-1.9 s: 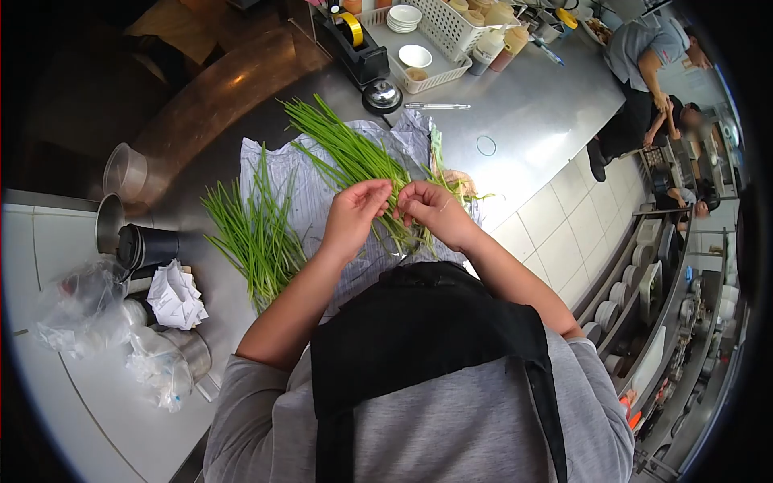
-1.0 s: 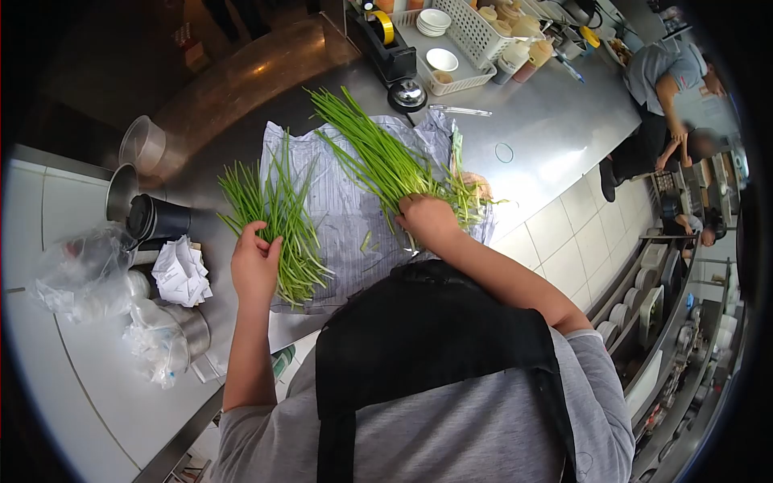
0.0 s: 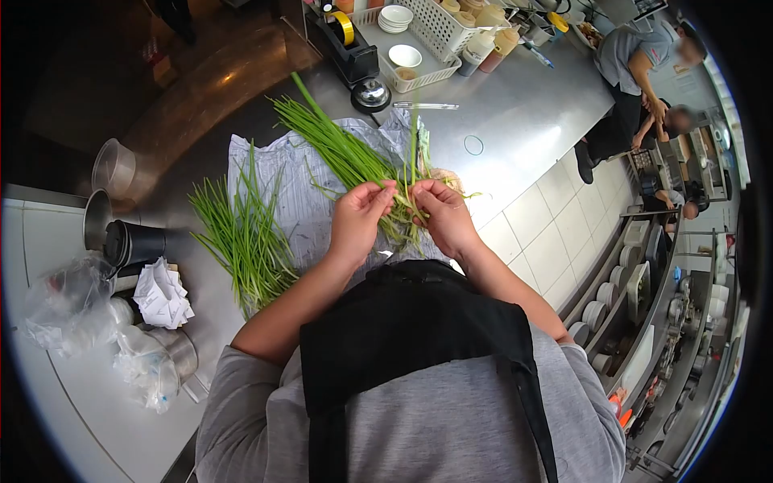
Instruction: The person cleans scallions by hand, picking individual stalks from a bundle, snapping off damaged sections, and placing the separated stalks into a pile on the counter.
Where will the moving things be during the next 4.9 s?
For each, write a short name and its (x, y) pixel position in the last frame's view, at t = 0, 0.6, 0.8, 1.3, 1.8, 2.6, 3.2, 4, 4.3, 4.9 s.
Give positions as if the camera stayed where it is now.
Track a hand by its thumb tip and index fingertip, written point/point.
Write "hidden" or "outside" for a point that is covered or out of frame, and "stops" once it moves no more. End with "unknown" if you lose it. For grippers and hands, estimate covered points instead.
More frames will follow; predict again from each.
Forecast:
scallion stalk: (353, 150) (321, 167) (318, 161) (326, 140) hidden hidden hidden hidden hidden hidden
scallion stalk: hidden hidden hidden hidden hidden (412, 190) (418, 185) (331, 207) hidden hidden
left hand: (390, 190)/(394, 187) (358, 192)/(363, 182) (372, 198)/(377, 191) (351, 188)/(364, 188) (252, 260)/(236, 234) (408, 204)/(413, 194) (400, 217)/(405, 205) (325, 200)/(316, 180) (252, 257)/(241, 239) (369, 211)/(366, 201)
right hand: (416, 190)/(411, 192) (412, 187)/(414, 175) (385, 207)/(386, 204) (430, 173)/(426, 172) (394, 191)/(395, 183) (414, 183)/(410, 179) (448, 162)/(461, 123) (381, 226)/(379, 227) (370, 198)/(371, 193) (387, 169)/(387, 167)

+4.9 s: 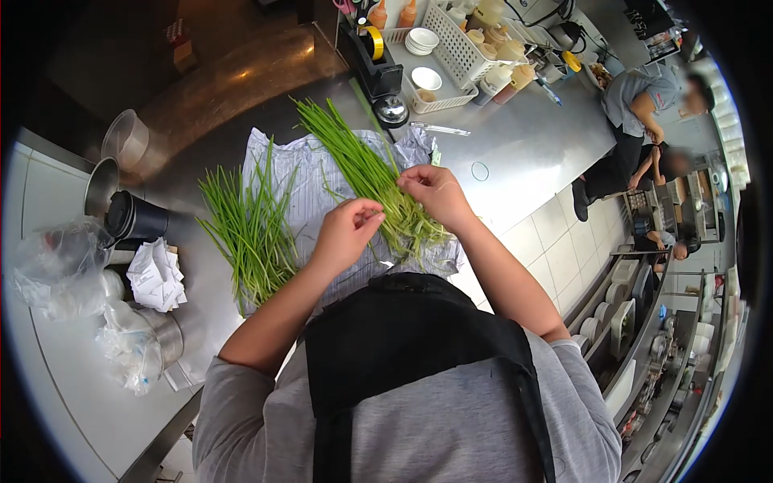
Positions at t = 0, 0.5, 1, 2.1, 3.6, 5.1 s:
scallion stalk: (385, 147) (442, 156) (475, 154) (378, 205) (393, 166) (260, 147)
left hand: (380, 219)/(378, 210) (424, 224)/(426, 222) (423, 232)/(424, 229) (387, 203)/(388, 193) (390, 162)/(395, 158) (251, 144)/(258, 119)
right hand: (402, 183)/(401, 181) (443, 163)/(434, 163) (479, 155)/(472, 153) (398, 231)/(395, 230) (436, 250)/(429, 248) (437, 210)/(433, 194)

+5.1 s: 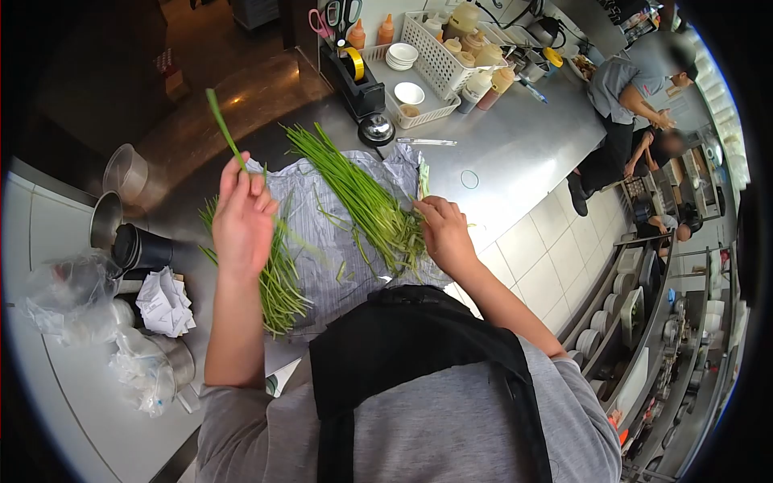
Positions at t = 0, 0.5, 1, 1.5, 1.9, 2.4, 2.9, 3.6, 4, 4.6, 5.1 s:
scallion stalk: hidden hidden (382, 203) (383, 189) (379, 216) (338, 201) (348, 179) hidden hidden hidden hidden
left hand: (242, 177)/(247, 153) (236, 227)/(219, 201) (383, 205)/(390, 204) (407, 237)/(409, 235) (358, 202)/(375, 198) (313, 182)/(339, 171) (340, 167)/(370, 164) (363, 267)/(369, 262) (357, 262)/(359, 263) (408, 258)/(403, 257) (254, 251)/(250, 230)
right hand: (426, 222)/(421, 207) (386, 240)/(394, 235) (415, 230)/(412, 234) (410, 221)/(406, 222) (413, 210)/(411, 214) (376, 221)/(377, 217) (434, 206)/(427, 207) (400, 245)/(397, 239) (406, 236)/(411, 233) (416, 261)/(416, 252) (420, 245)/(420, 239)

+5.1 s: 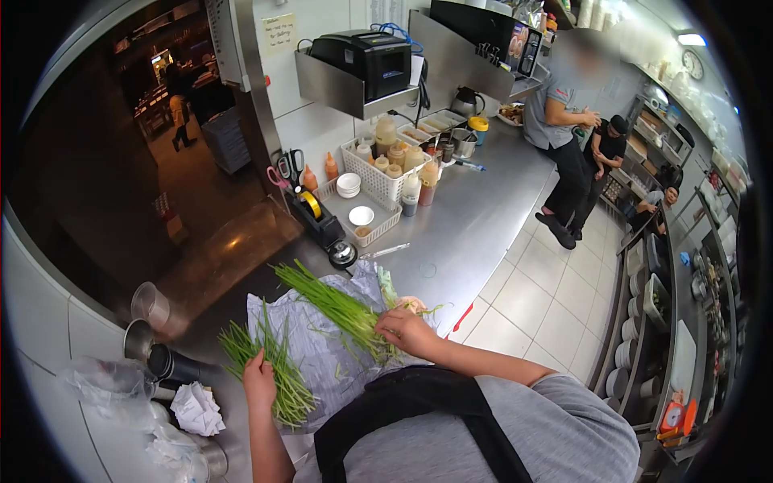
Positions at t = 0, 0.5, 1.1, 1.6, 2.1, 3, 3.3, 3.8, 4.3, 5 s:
scallion stalk: hidden hidden hidden hidden hidden (405, 295) (370, 305) (251, 278) (267, 302) hidden
left hand: (265, 362)/(260, 347) (263, 357)/(253, 339) (346, 312)/(345, 309) (330, 321)/(326, 315) (311, 317)/(307, 313) (403, 347)/(409, 311) (369, 306)/(380, 303) (265, 286)/(276, 266) (275, 310)/(287, 293) (262, 367)/(240, 351)
right hand: (382, 332)/(380, 328) (392, 319)/(386, 315) (373, 320)/(378, 317) (385, 316)/(386, 310) (407, 330)/(407, 326) (410, 325)/(402, 325) (381, 348)/(374, 352) (393, 328)/(382, 322) (343, 318)/(334, 328) (388, 316)/(388, 315)

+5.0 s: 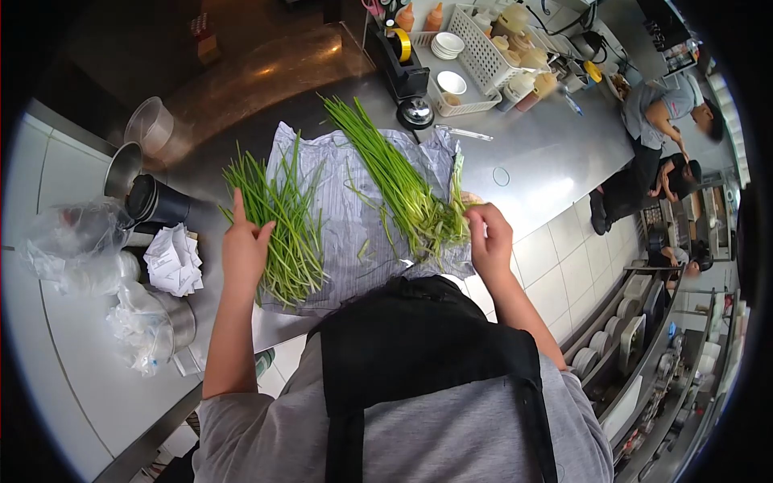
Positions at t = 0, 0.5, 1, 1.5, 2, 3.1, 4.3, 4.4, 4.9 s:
scallion stalk: hidden hidden hidden hidden hidden (399, 202) (377, 157) (380, 148) hidden
left hand: (273, 224)/(249, 196) (389, 165)/(395, 156) (392, 167)/(393, 160) (406, 186)/(416, 177) (402, 191)/(414, 185) (405, 201)/(411, 199) (393, 160)/(407, 155) (380, 146)/(404, 147) (419, 212)/(417, 215)
right hand: (467, 217)/(467, 215) (446, 257)/(440, 249) (421, 217)/(427, 189) (421, 207)/(438, 188) (442, 215)/(446, 196) (451, 208)/(435, 212) (420, 227)/(419, 233) (424, 228)/(420, 248) (455, 238)/(457, 229)

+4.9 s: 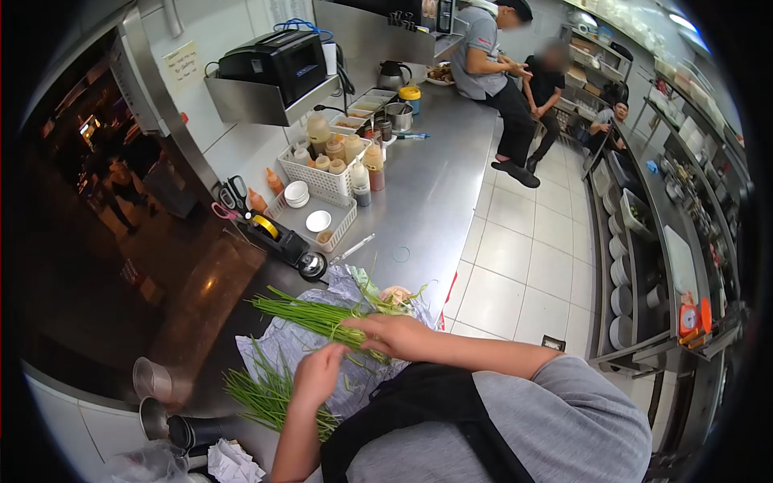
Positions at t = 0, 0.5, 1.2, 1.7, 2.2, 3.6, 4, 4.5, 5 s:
scallion stalk: hidden hidden hidden hidden hidden (314, 318) (351, 323) (369, 293) (385, 271)
left hand: (335, 344)/(342, 343) (332, 392)/(337, 392) (271, 422)/(253, 409) (290, 388)/(275, 371) (338, 334)/(335, 326) (316, 323)/(320, 316) (350, 328)/(353, 324) (360, 335)/(362, 331) (366, 329)/(359, 321)
right hand: (363, 344)/(362, 337) (370, 374)/(370, 366) (368, 335)/(370, 332) (328, 316)/(327, 311) (354, 323)/(352, 320) (379, 315)/(376, 317) (359, 317)/(354, 307) (368, 278)/(365, 280) (386, 261)/(384, 262)

